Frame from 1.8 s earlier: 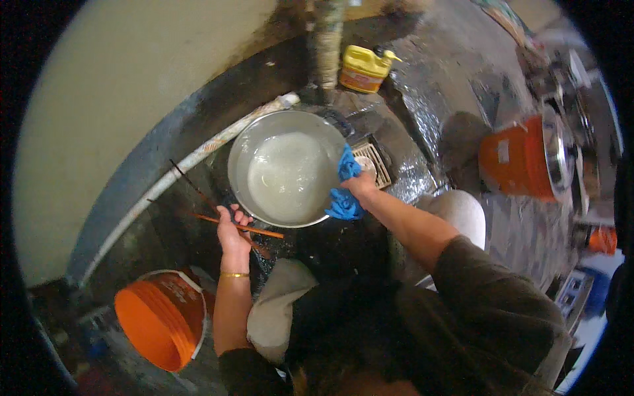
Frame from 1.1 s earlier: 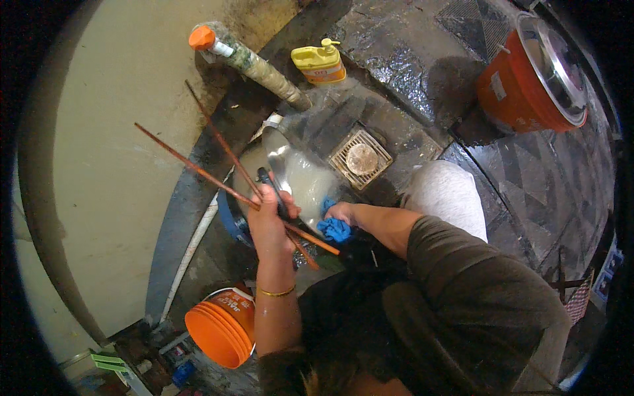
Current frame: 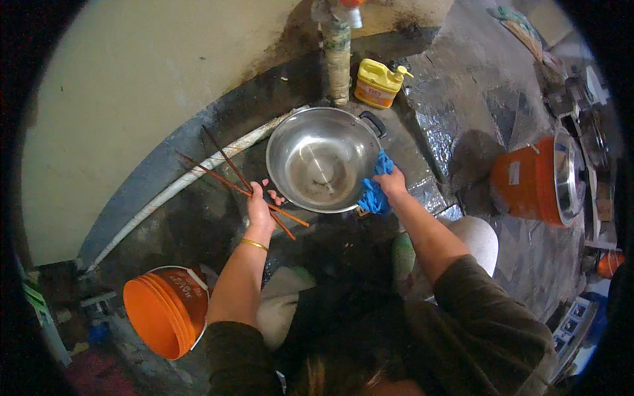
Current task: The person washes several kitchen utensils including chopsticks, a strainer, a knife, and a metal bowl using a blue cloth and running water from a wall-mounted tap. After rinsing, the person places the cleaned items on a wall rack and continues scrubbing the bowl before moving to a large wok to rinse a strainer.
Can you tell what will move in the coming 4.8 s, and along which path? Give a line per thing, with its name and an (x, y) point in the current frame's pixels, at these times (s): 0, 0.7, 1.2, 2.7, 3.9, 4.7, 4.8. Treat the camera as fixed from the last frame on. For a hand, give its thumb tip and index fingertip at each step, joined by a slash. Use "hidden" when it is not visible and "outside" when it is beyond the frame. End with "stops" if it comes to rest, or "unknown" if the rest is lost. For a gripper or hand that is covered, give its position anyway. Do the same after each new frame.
steel pot with black handles: (324, 160) (330, 157) (329, 157) (333, 152) stops
pair of long wooden chopsticks: (246, 188) (260, 193) (261, 194) (270, 194) stops
blue cloth: (375, 188) (321, 174) (321, 174) (331, 170) (308, 162) stops
orange tap handle: (351, 2) (351, 2) outside outside stops
left hand: (252, 181)/(269, 181) (266, 185)/(280, 188) (268, 185)/(281, 189) (278, 185)/(293, 192) stops
right hand: (372, 178)/(377, 169) (372, 110)/(380, 85) outside (333, 156)/(328, 151) (364, 149)/(371, 145) (368, 150)/(370, 140) (368, 154)/(370, 139)

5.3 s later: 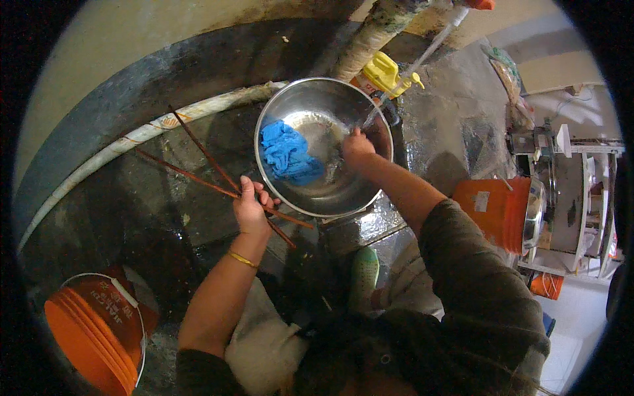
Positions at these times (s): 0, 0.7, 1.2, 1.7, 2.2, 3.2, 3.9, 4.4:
pair of long wooden chopsticks: (232, 188) (231, 187) (230, 185) (228, 184) (228, 184) (234, 174) stops
blue cloth: (288, 153) (289, 157) (286, 142) (293, 166) (288, 170) (302, 164) (290, 159) (313, 164)
left hand: (242, 177)/(260, 189) (243, 176)/(261, 188) (244, 175)/(260, 190) (245, 173)/(259, 189) (245, 174)/(258, 191) (253, 166)/(265, 181) stops
right hand: (348, 151)/(350, 141) (317, 171)/(318, 164) (295, 122)/(297, 111) (293, 124)/(297, 114) (282, 129)/(287, 122) (295, 139)/(302, 118) (286, 141)/(279, 127) (284, 155)/(275, 140)

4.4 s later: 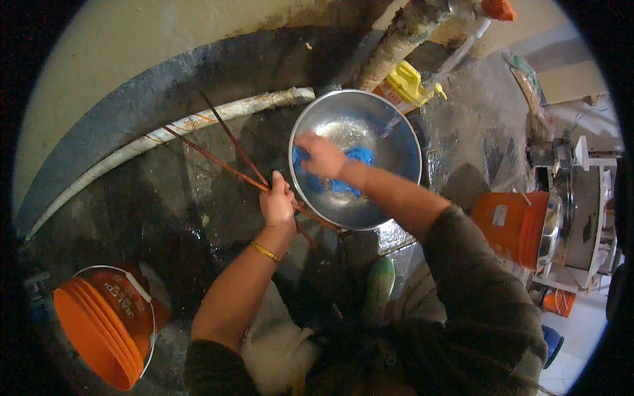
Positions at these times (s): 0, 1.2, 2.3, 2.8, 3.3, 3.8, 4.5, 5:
blue cloth: (335, 172) (342, 163) (334, 166) (383, 131) outside outside stops
right hand: (307, 162)/(298, 146) (366, 197)/(365, 182) (336, 188)/(335, 170) (394, 115)/(391, 114) outside (491, 1)/(479, 1) (488, 6)/(493, 4) (424, 123)/(427, 120)

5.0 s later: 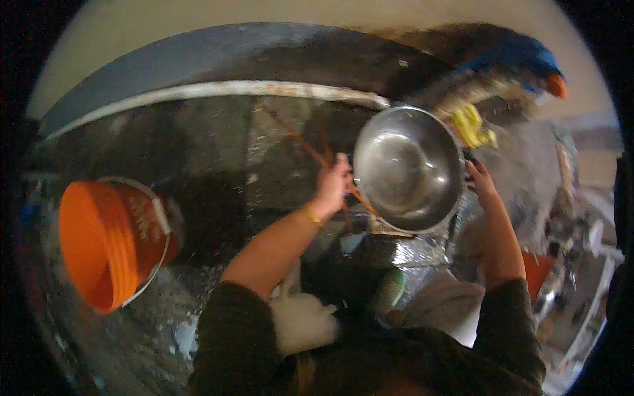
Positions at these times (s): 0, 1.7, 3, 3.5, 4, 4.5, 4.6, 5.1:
steel pot with black handles: (409, 169) (162, 224) outside (565, 342) (581, 340) (576, 301) (575, 298) (597, 308)
steel pot lid with black knob: (548, 291) (548, 291) (548, 291) (548, 291) (548, 291) (545, 290) (545, 289) (586, 329)
right hand: (471, 162)/(474, 160) (237, 226)/(240, 229) (406, 331)/(393, 330) (547, 307)/(530, 310) (535, 326)/(526, 328) (544, 291)/(548, 290) (544, 291)/(547, 291) (581, 342)/(580, 339)

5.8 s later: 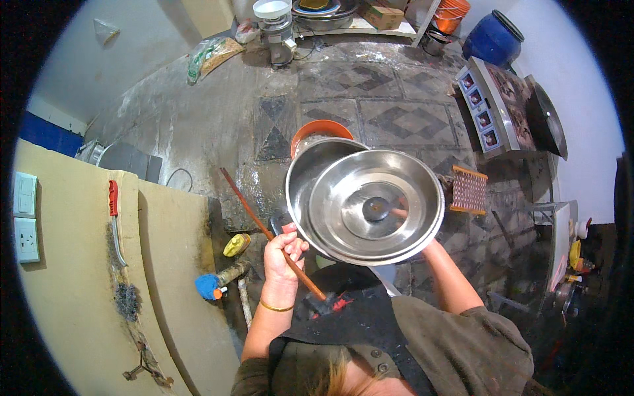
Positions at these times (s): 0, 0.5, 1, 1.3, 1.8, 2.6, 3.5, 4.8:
steel pot with black handles: (327, 196) (369, 197) (430, 133) (444, 100) (450, 64) (456, 35) (470, 28) (494, 24)
pair of long wooden chopsticks: (272, 238) (307, 216) (380, 123) (392, 84) (399, 49) (418, 7) (446, 3) outside
steel pot lid with black knob: (376, 206) (406, 207) (446, 145) (454, 114) (467, 76) (453, 38) (468, 32) (496, 19)
left hand: (290, 233)/(293, 226) (329, 218)/(335, 213) (397, 134)/(397, 133) (405, 96)/(407, 97) (410, 57)/(411, 58) (426, 13)/(427, 15) (451, 8)/(450, 9) outside
right hand: (395, 227)/(394, 210) (437, 201)/(428, 196) (475, 152)/(464, 148) (485, 132)/(478, 124) (498, 95)/(489, 89) (477, 60)/(478, 62) (481, 56)/(483, 58) (496, 37)/(495, 37)

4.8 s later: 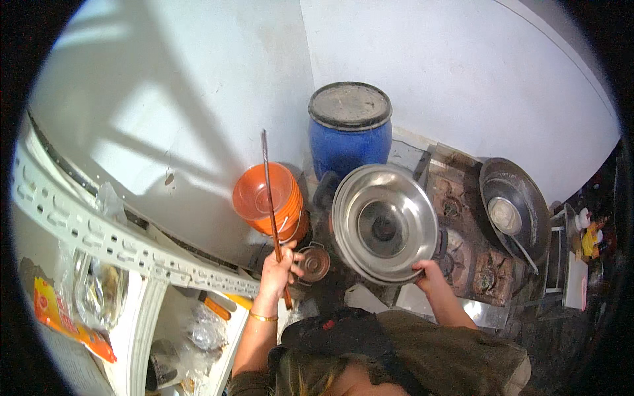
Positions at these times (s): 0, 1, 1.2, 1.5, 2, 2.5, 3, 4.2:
steel pot with black handles: (384, 228) (355, 85) stops
pair of long wooden chopsticks: (274, 222) (278, 215) (287, 207) (291, 203) (294, 212) (269, 315) (229, 328) (219, 287)
steel pot lid with black knob: (385, 224) (353, 75) stops
left hand: (290, 249)/(294, 245) (293, 244)/(295, 247) (300, 238)/(302, 239) (303, 234)/(305, 235) (309, 258)/(314, 259) (294, 378)/(299, 368) (283, 366)/(289, 356) (305, 373)/(304, 367)
right hand: (414, 264)/(411, 261) (374, 92)/(375, 95) (374, 86)/(374, 96) (367, 109)/(365, 122) (291, 199)/(283, 204) (254, 311)/(250, 314) (260, 354)/(262, 354) (240, 299)/(232, 298)

